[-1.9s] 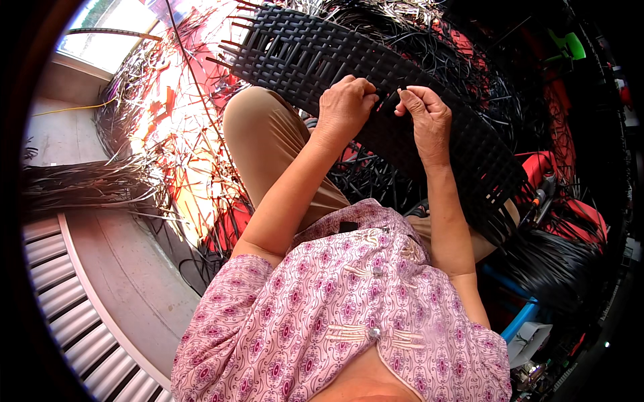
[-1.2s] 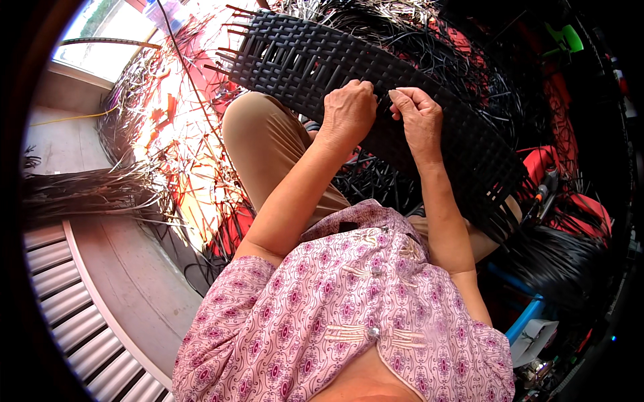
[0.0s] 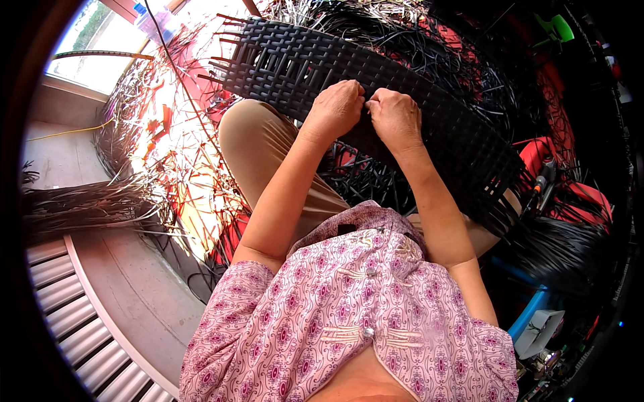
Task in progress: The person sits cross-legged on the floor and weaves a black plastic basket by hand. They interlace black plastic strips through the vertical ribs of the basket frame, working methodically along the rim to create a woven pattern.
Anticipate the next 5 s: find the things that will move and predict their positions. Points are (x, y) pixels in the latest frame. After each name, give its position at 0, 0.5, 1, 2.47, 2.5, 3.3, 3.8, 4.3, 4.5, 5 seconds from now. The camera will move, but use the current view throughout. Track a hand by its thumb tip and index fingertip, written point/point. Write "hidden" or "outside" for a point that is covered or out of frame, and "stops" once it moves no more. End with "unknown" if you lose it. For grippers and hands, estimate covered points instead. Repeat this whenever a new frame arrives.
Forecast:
black woven plastic basket panel: (386, 111) (380, 111) (370, 104) (383, 109) stops
black plastic weaving strip: (365, 102) (353, 88) (327, 70) (348, 87) (348, 87) (342, 89) (346, 91) (340, 91) (339, 88) (335, 85)
left hand: (361, 96)/(357, 92) (340, 88)/(334, 88) (314, 68)/(309, 67) (338, 90)/(332, 84) (338, 89)/(332, 84) (332, 87)/(333, 83) (336, 88)/(333, 84) (332, 88)/(331, 82) (332, 86)/(330, 83) (324, 84)/(321, 84)
right hand: (369, 101)/(376, 103) (365, 106)/(371, 94) (340, 81)/(340, 67) (357, 84)/(356, 89) (357, 84)/(355, 89) (348, 93)/(350, 88) (353, 92)/(354, 88) (346, 92)/(346, 89) (345, 89)/(344, 88) (341, 93)/(346, 79)

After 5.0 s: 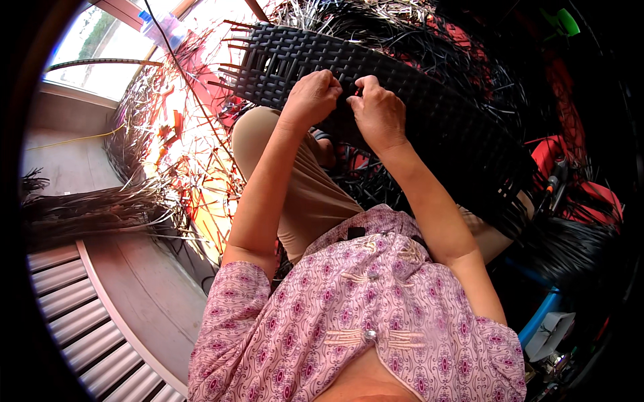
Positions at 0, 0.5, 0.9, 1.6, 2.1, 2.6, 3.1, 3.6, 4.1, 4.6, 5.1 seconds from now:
black woven plastic basket panel: (399, 117) (384, 114) (381, 112) (390, 114) (389, 114) (386, 114) (374, 109) stops
black plastic weaving strip: (347, 90) (326, 81) (318, 70) (339, 83) (333, 86) (329, 80) (293, 65) (308, 68) (314, 75) (311, 78) (304, 77)
left hand: (337, 89)/(333, 90) (310, 80)/(305, 78) (308, 63)/(306, 60) (329, 85)/(322, 79) (324, 84)/(322, 81) (324, 79)/(320, 80) (271, 59)/(266, 59) (298, 68)/(295, 66) (304, 76)/(300, 72) (301, 75)/(301, 72) (297, 72)/(294, 74)
right hand: (353, 98)/(358, 84) (349, 99)/(348, 83) (323, 75)/(325, 68) (345, 78)/(347, 81) (339, 85)/(347, 87) (333, 83)/(343, 82) (318, 76)/(318, 59) (314, 65)/(315, 64) (317, 74)/(321, 68) (316, 80)/(319, 74) (309, 80)/(315, 71)

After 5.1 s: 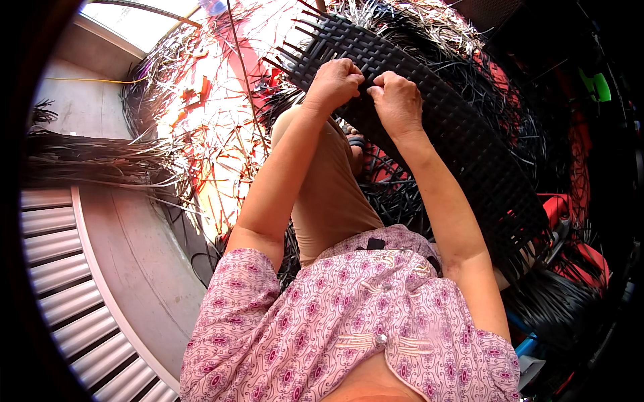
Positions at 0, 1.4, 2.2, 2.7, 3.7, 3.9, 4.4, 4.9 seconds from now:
black woven plastic basket panel: (430, 135) (425, 129) (427, 129) (429, 129) (425, 127) (424, 125) (417, 120) (418, 119)
black plastic weaving strip: (366, 84) (363, 68) (362, 73) (357, 72) (346, 63) (339, 58) (323, 46) (344, 55)
left hand: (360, 77)/(355, 78) (354, 74)/(347, 67) (351, 73)/(348, 66) (345, 70)/(347, 66) (341, 62)/(337, 64) (328, 55)/(323, 58) (318, 40)/(313, 41) (336, 59)/(329, 55)
right hand: (372, 89)/(379, 82) (371, 70)/(373, 64) (370, 74)/(373, 71) (364, 77)/(368, 76) (350, 71)/(357, 58) (349, 76)/(354, 57) (330, 48)/(330, 49) (353, 45)/(350, 50)

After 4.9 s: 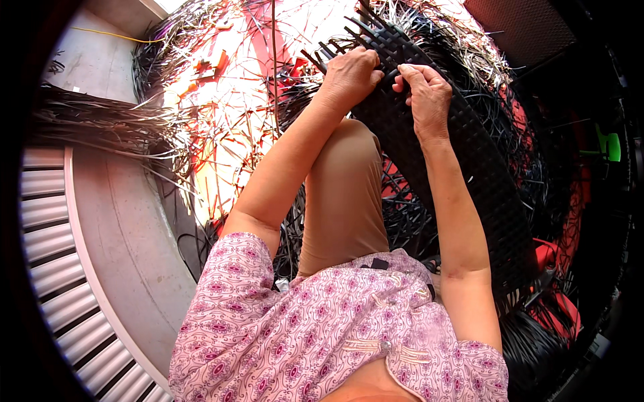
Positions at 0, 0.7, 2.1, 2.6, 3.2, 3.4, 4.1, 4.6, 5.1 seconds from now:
black plastic weaving strip: (390, 73) (387, 71) (352, 39) (371, 53) (370, 55) (369, 53) (368, 53) (367, 54) (366, 48)
left hand: (379, 75)/(372, 66) (377, 68)/(374, 64) (337, 25)/(335, 27) (358, 51)/(355, 48) (360, 52)/(356, 45) (358, 53)/(355, 47) (357, 50)/(353, 48) (360, 48)/(358, 49) (360, 45)/(359, 48)
right hand: (404, 67)/(398, 71) (395, 77)/(397, 75) (373, 48)/(375, 39) (380, 49)/(377, 52) (379, 53)/(378, 53) (379, 52)/(378, 53) (378, 57)/(377, 59) (378, 59)/(377, 61) (370, 51)/(374, 53)

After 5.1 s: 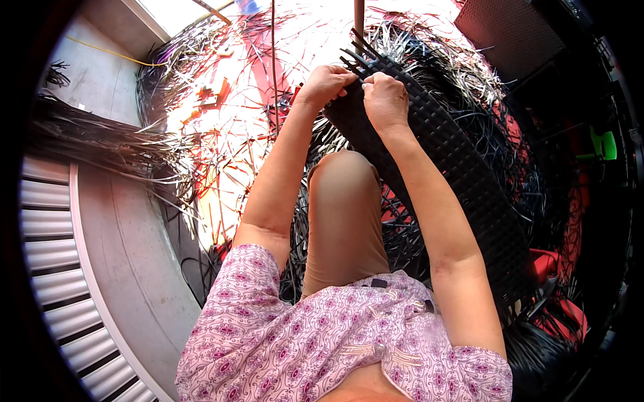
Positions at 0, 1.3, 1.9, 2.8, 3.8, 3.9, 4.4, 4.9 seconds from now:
black woven plastic basket panel: (443, 175) (443, 179) (462, 192) (466, 202) (467, 200) (466, 200) (474, 212) (472, 213)
left hand: (355, 77)/(355, 79) (347, 67)/(345, 71) (350, 73)/(350, 76) (335, 77)/(340, 84) (343, 89)/(343, 93) (341, 87)/(349, 95) (336, 81)/(346, 90) (329, 79)/(338, 87)
right hand: (365, 83)/(368, 84) (440, 137)/(463, 122) (441, 135)/(467, 123) (446, 145)/(469, 139) (472, 244)/(493, 238) (473, 244)/(494, 238) (467, 252)/(494, 237) (487, 261)/(506, 254)

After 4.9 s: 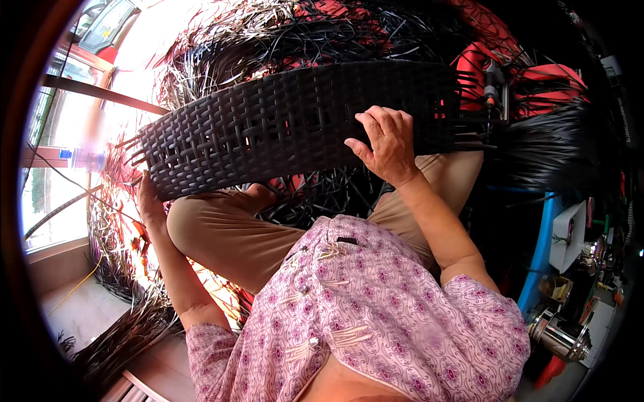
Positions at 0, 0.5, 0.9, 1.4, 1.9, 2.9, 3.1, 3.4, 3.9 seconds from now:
black woven plastic basket panel: (306, 121) (313, 119) (311, 121) (294, 127) (283, 131) (259, 138) (264, 134) (262, 132) (259, 135)
left hand: (145, 172)/(157, 166) (146, 169)/(153, 167) (208, 143)/(198, 132) (324, 160)/(308, 133) (290, 154)/(260, 132) (243, 163)/(216, 150) (235, 167)/(212, 156) (223, 169)/(201, 163) (217, 173)/(192, 163)
right hand: (349, 143)/(359, 116) (398, 134)/(412, 116) (412, 133)/(427, 116) (427, 121)/(440, 109) (428, 121)/(437, 108) unknown

